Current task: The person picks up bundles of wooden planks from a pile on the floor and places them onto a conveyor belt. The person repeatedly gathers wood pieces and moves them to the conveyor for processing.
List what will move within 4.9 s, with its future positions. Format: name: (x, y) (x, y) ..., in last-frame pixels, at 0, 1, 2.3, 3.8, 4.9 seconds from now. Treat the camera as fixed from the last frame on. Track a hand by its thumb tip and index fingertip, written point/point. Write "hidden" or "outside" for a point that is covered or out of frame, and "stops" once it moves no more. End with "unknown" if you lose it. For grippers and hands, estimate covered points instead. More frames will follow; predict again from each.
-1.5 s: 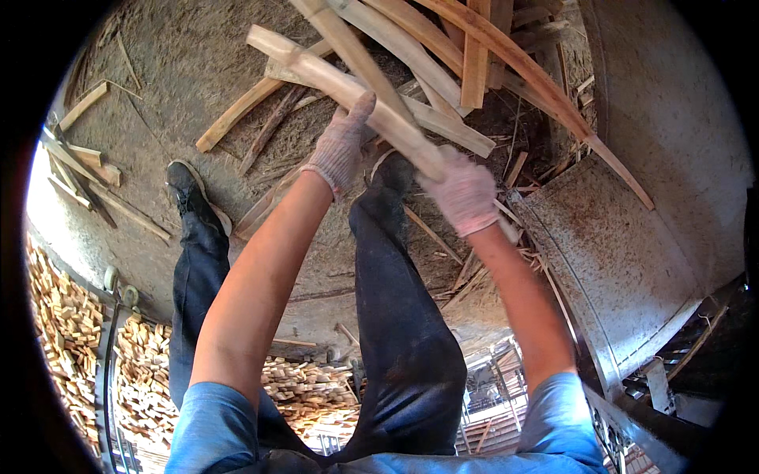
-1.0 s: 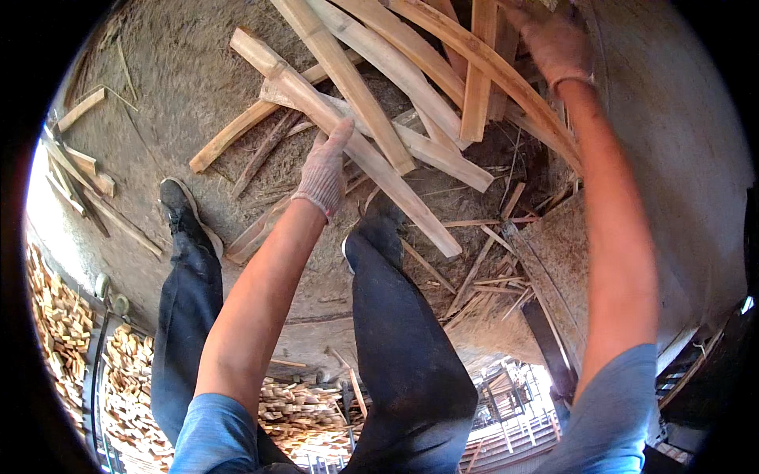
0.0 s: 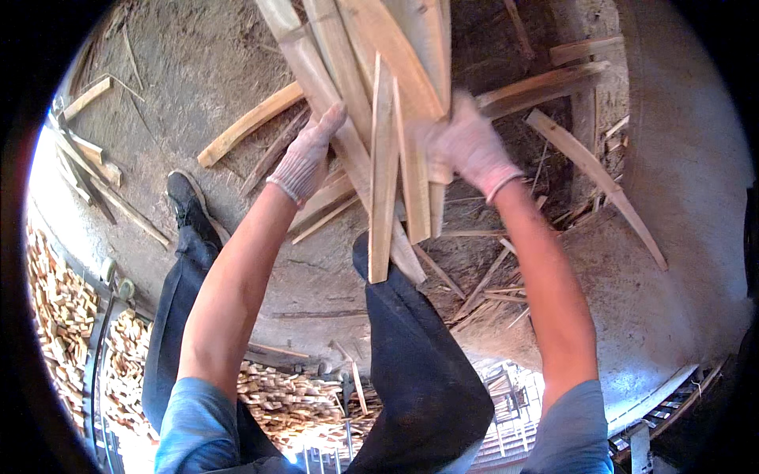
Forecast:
bundle of long pale planks: (382, 118) (373, 306) outside hidden hidden
left hand: (337, 104)/(343, 103) (385, 352)/(392, 331) outside/(225, 427) (213, 443)/(213, 430) (324, 444)/(317, 435)
right hand: (416, 118)/(451, 101) (408, 314)/(416, 284) outside (251, 448)/(232, 432) (565, 279)/(586, 256)

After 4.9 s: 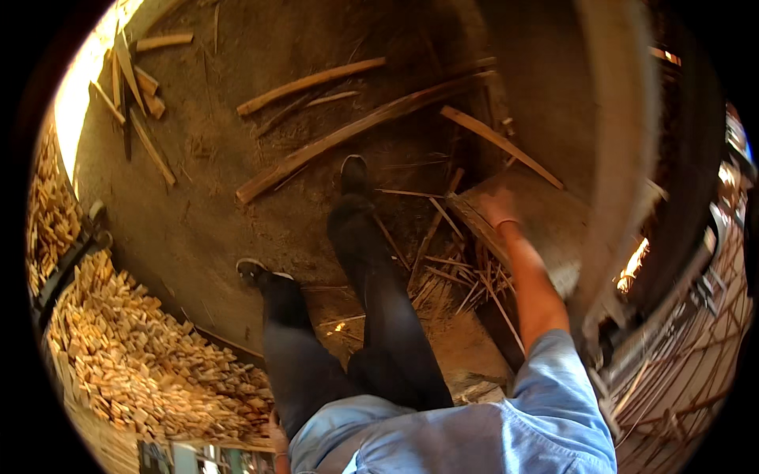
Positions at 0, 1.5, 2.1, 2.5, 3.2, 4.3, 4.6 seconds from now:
pale tapered wooden slat: (504, 143) (272, 314) (276, 279) (210, 286) (318, 186) hidden hidden
orange-brown wooden slat: (311, 82) (304, 80) (331, 173) (378, 360) hidden hidden hidden
thin wooden stick: hidden hidden hidden hidden hidden (444, 297) (459, 279)
left hand: (281, 414)/(273, 408) (253, 259)/(261, 256) (269, 274)/(271, 264) (197, 274)/(208, 274) (421, 302)/(414, 308) (168, 263)/(166, 264) (297, 343)/(292, 320)
right hand: (486, 195)/(500, 188) (341, 68)/(339, 57) (326, 192)/(348, 176) (371, 386)/(384, 366) outside (445, 405)/(460, 402) (407, 402)/(412, 390)

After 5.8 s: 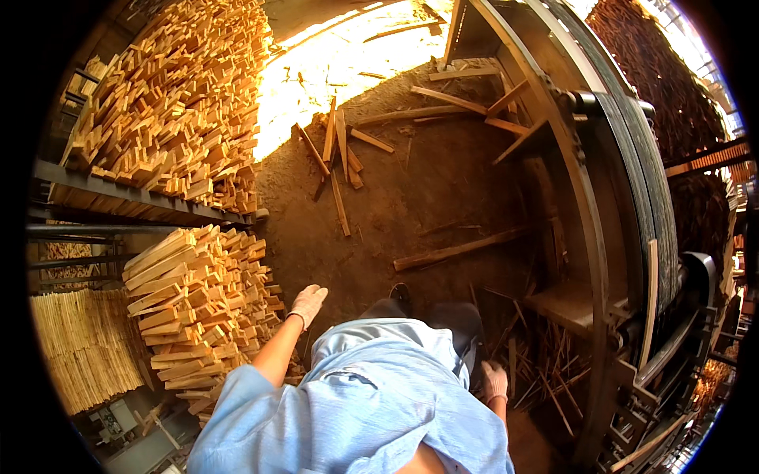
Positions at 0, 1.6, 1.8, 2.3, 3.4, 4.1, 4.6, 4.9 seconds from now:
bundle of mixed wood offcuts: (339, 148) (341, 169) (336, 167) (325, 151) (477, 357) outside outside outside
left hand: (324, 290)/(319, 288) (338, 163)/(329, 168) (332, 156)/(332, 162) (316, 151)/(320, 156) (379, 337)/(419, 327) outside outside outside
right hand: (482, 363)/(486, 362) (341, 162)/(360, 166) (336, 157)/(343, 169) (320, 143)/(332, 157) (374, 339)/(390, 350) outside outside outside

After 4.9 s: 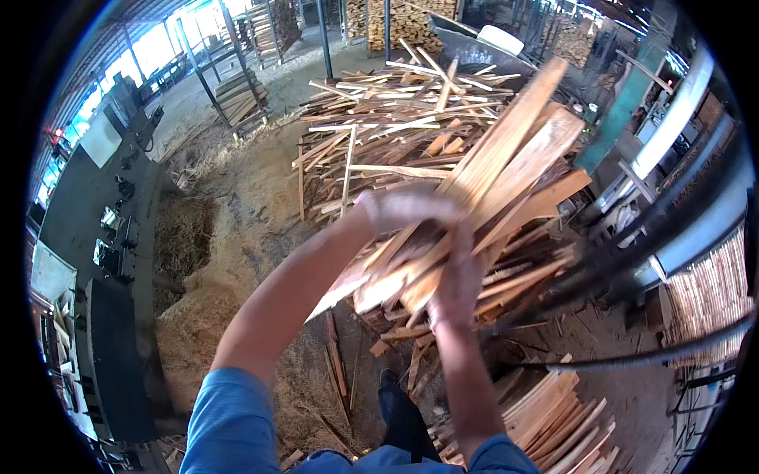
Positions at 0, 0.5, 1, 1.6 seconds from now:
bundle of mixed wood offcuts: (474, 201) (440, 167) hidden hidden
left hand: (467, 212)/(465, 207) (327, 415)/(318, 416) (346, 468)/(343, 469) outside
right hand: (456, 236)/(455, 232) (445, 208)/(470, 191) (413, 318)/(421, 293) (374, 399)/(372, 392)

